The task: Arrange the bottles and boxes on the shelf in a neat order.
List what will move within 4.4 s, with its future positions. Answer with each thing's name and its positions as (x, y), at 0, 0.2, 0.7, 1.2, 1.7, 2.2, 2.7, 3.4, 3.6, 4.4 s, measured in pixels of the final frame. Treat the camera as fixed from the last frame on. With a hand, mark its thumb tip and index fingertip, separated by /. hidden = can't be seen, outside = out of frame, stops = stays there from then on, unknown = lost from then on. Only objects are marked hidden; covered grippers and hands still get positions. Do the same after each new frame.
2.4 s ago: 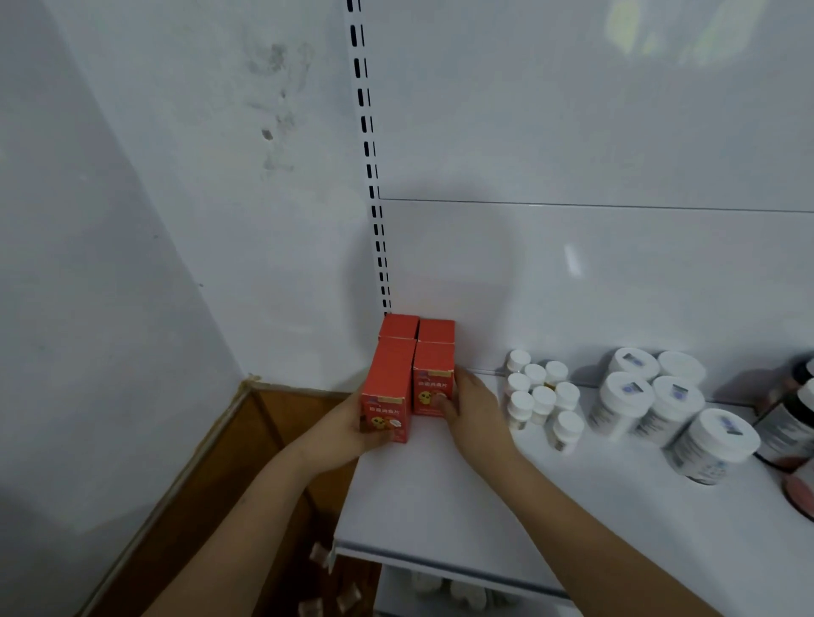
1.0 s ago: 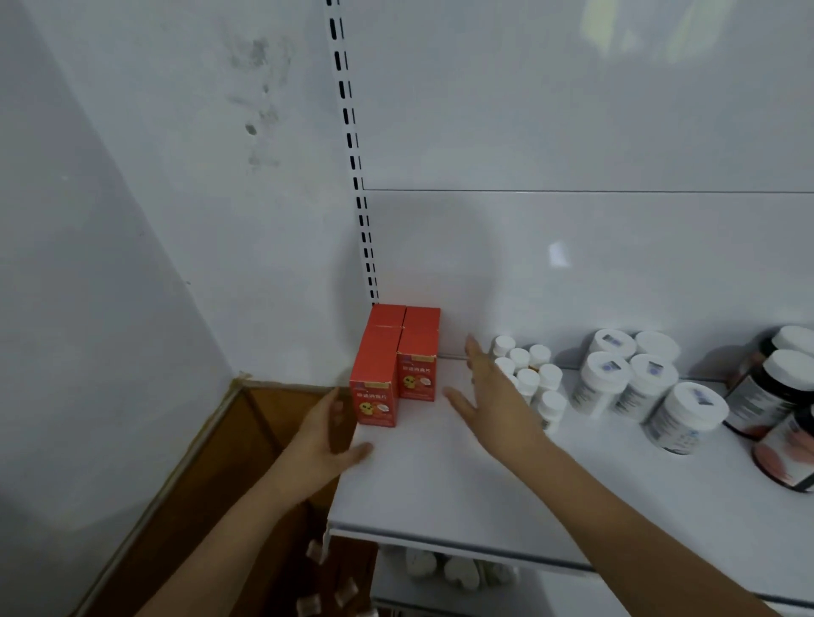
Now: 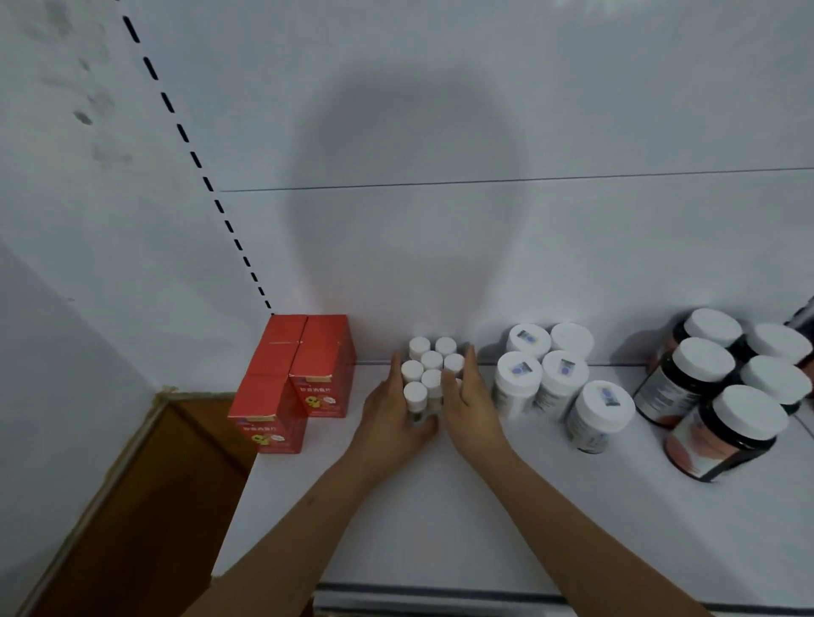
bunch of eight small white bottles: (431, 373) (428, 371) (433, 376) (429, 379) (424, 382) (427, 385) (425, 381) (417, 376) (415, 375) (417, 382)
left hand: (441, 416)/(412, 351) (422, 412)/(422, 367) (440, 405)/(427, 352) (429, 410)/(421, 373) (433, 439)/(403, 387) (431, 446)/(390, 379) (451, 433)/(426, 358) (441, 431)/(420, 358) (438, 432)/(415, 352) (438, 459)/(380, 379)
right hand: (445, 368)/(468, 342) (447, 367)/(446, 352) (437, 387)/(467, 350) (433, 399)/(470, 356) (446, 394)/(452, 374) (438, 438)/(458, 391) (429, 386)/(457, 351) (411, 372)/(418, 353) (408, 369)/(418, 346) (424, 376)/(451, 336)

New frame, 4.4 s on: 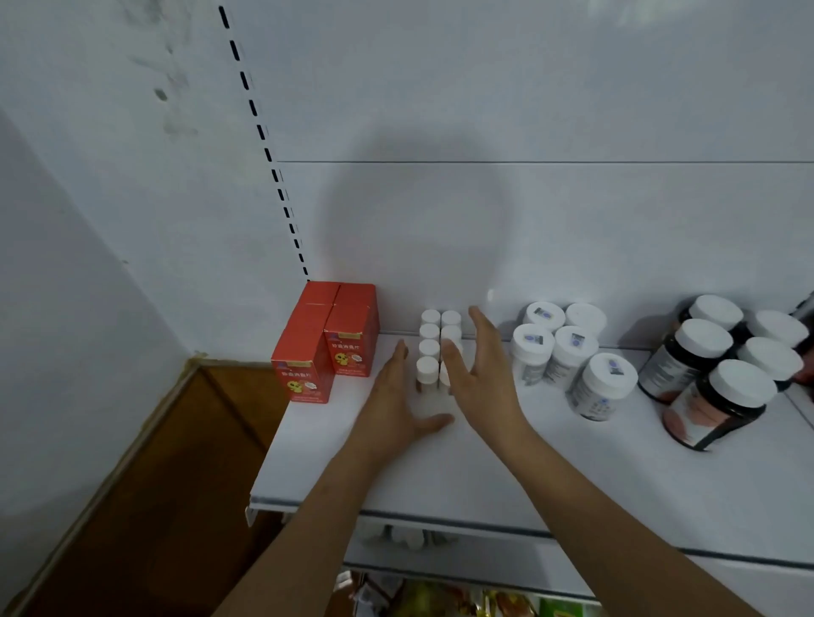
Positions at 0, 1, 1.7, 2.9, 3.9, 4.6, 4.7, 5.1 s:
left hand: (454, 416)/(404, 344) (566, 386)/(537, 341) (580, 424)/(549, 346) (573, 418)/(545, 331) (556, 340)/(549, 301) (778, 450)/(700, 345) (781, 454)/(707, 346) (758, 440)/(711, 346)
right hand: (447, 337)/(473, 305) (604, 379)/(619, 351) (629, 346)/(596, 341) (596, 333)/(591, 320) (669, 319)/(663, 292) outside/(767, 334) outside/(753, 330) (776, 353)/(741, 338)

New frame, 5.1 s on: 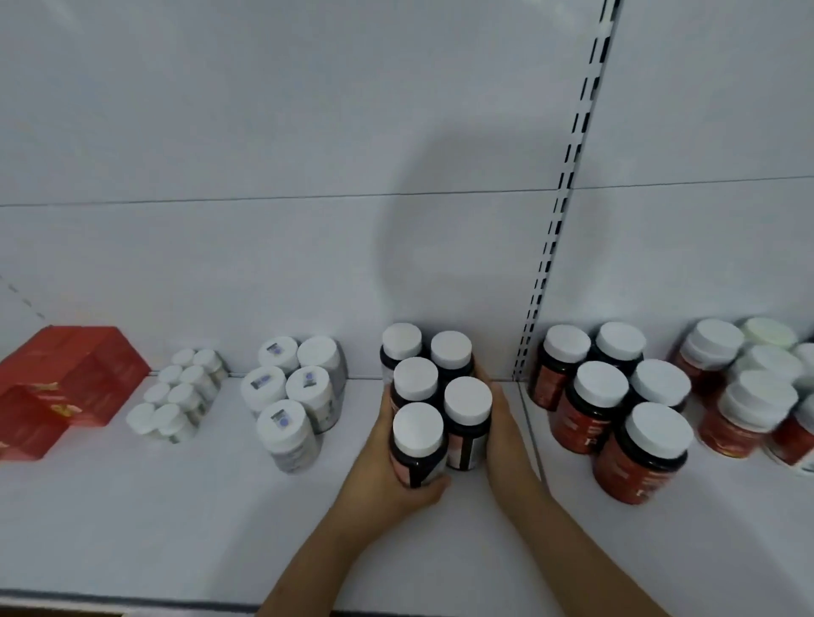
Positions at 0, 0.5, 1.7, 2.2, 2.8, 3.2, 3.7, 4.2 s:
bunch of dark bottles with pink and white labels: (435, 396) (434, 397) (449, 414) (457, 413) (452, 406) stops
bunch of dark bottles with red Fe labels: (610, 405) (610, 405) (610, 405) (610, 405) (610, 405) (610, 405) (610, 405) (605, 388)
left hand: (446, 475)/(410, 378) (434, 487)/(404, 373) (445, 531)/(411, 462) (490, 510)/(440, 478) (431, 459)/(414, 409) (420, 463)/(405, 414) outside (685, 485)/(561, 405)
right hand: (483, 379)/(462, 365) (496, 388)/(476, 366) (487, 406)/(498, 369) (494, 460)/(501, 421) (455, 483)/(489, 423) (448, 476)/(478, 424) (722, 538)/(690, 506) (687, 382)/(647, 383)

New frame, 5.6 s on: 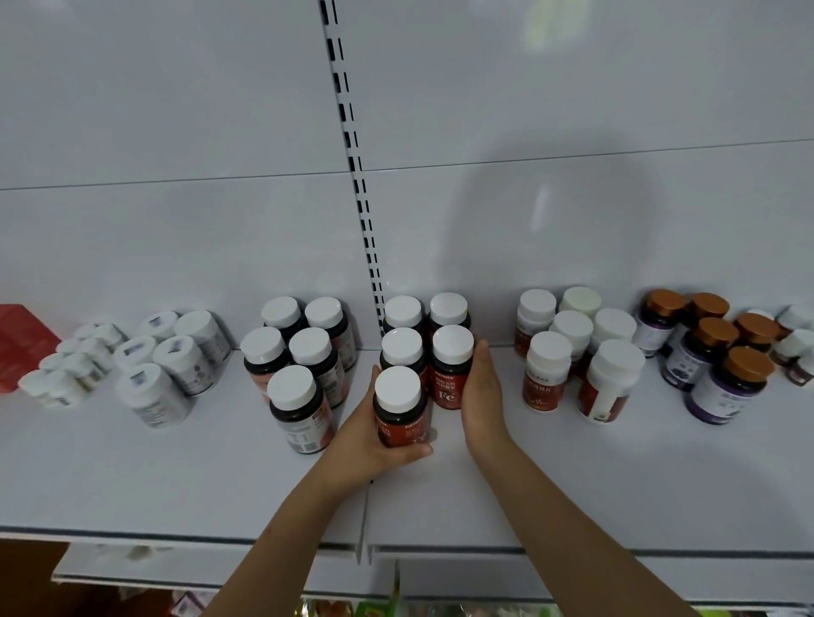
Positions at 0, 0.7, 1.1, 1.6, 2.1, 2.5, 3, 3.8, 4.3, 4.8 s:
bunch of six white bottles with red labels: (579, 351) (579, 351) (570, 344) (564, 345) (558, 344) (564, 346) (558, 351) stops
bunch of dark bottles with orange caps: (706, 352) (706, 352) (706, 352) (706, 352) (706, 352) (706, 352) (706, 352) (695, 339) (697, 337) (681, 345)
left hand: (425, 453)/(404, 385) (523, 397)/(526, 335) (601, 397)/(546, 324) (577, 411)/(543, 324) (597, 406)/(525, 327) (599, 408)/(524, 321) (636, 392)/(656, 364) (733, 388)/(673, 318) (731, 393)/(693, 329) (710, 403)/(694, 371)
right hand: (481, 339)/(461, 331) (638, 326)/(654, 292) (615, 327)/(608, 315) (618, 322)/(572, 329) (610, 319)/(564, 323) (617, 315)/(572, 317) (780, 310)/(748, 298) (742, 329)/(714, 308) (747, 315)/(707, 301) (690, 369)/(690, 323)

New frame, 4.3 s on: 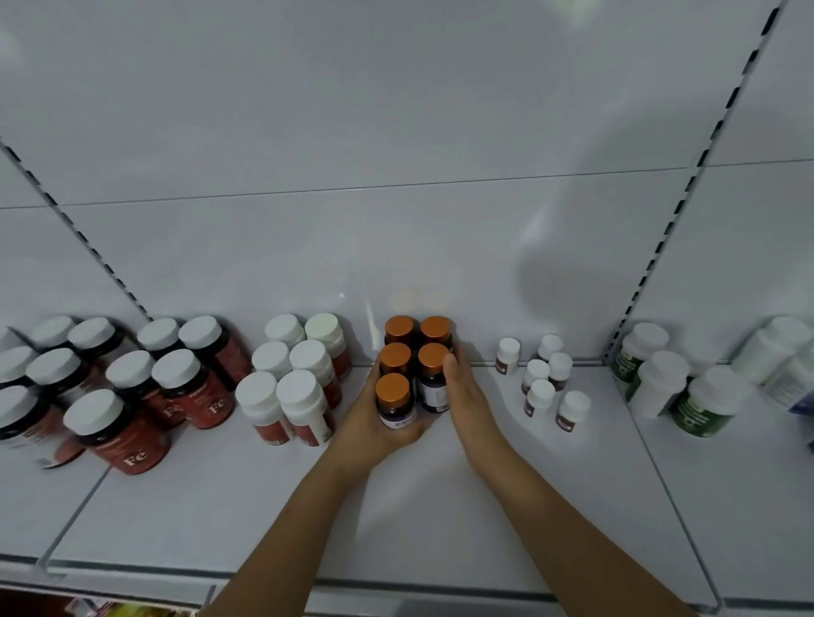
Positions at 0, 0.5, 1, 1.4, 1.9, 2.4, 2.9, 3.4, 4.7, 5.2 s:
bunch of six tiny white bottles with dark red labels: (544, 380) (544, 380) (544, 380) (544, 380) (542, 378) (539, 370) (542, 368) (532, 368) stops
bunch of four white bottles with green labels: (674, 380) (674, 380) (674, 380) (674, 380) (674, 380) (674, 380) (674, 380) (674, 380) (674, 380) (669, 361)
left hand: (430, 422)/(412, 358) (419, 431)/(408, 400) (409, 461)/(370, 407) (461, 488)/(470, 459) (535, 424)/(498, 364) (541, 410)/(529, 356) (545, 401)/(531, 352) (533, 402)/(525, 350) (654, 437)/(614, 369) (651, 411)/(627, 352)
right hand: (440, 347)/(448, 330) (420, 397)/(438, 350) (431, 412)/(452, 361) (560, 438)/(569, 401) (571, 412)/(578, 379) (561, 393)/(555, 361) (566, 402)/(566, 353) (544, 401)/(552, 354) (706, 435)/(770, 383) (673, 402)/(694, 351)

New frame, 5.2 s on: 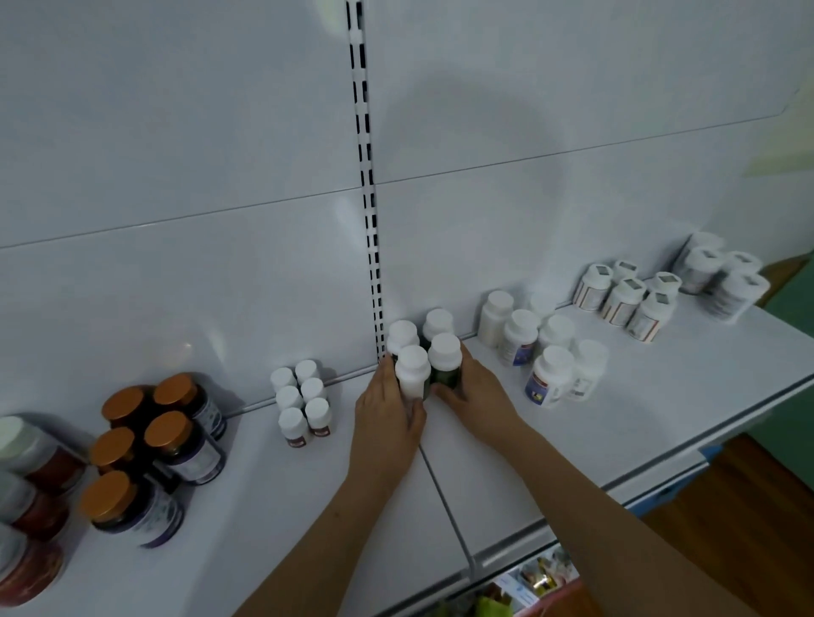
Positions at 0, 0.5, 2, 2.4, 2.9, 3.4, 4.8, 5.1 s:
bunch of five white bottles with orange stripes and cap stickers: (627, 299) (627, 299) (627, 299) (627, 299) (627, 299) (627, 299) (614, 298) (607, 299)
left hand: (418, 401)/(390, 353) (415, 398)/(397, 354) (561, 394)/(500, 340) (552, 379)/(501, 326) (555, 381)/(509, 328) (541, 415)/(491, 383) (659, 333)/(608, 292) (662, 327)/(606, 286)
right hand: (433, 386)/(441, 336) (435, 387)/(439, 353) (562, 387)/(574, 327) (546, 381)/(533, 307) (545, 381)/(534, 305) (591, 376)/(592, 327) (637, 309)/(635, 271) (628, 308)/(613, 283)

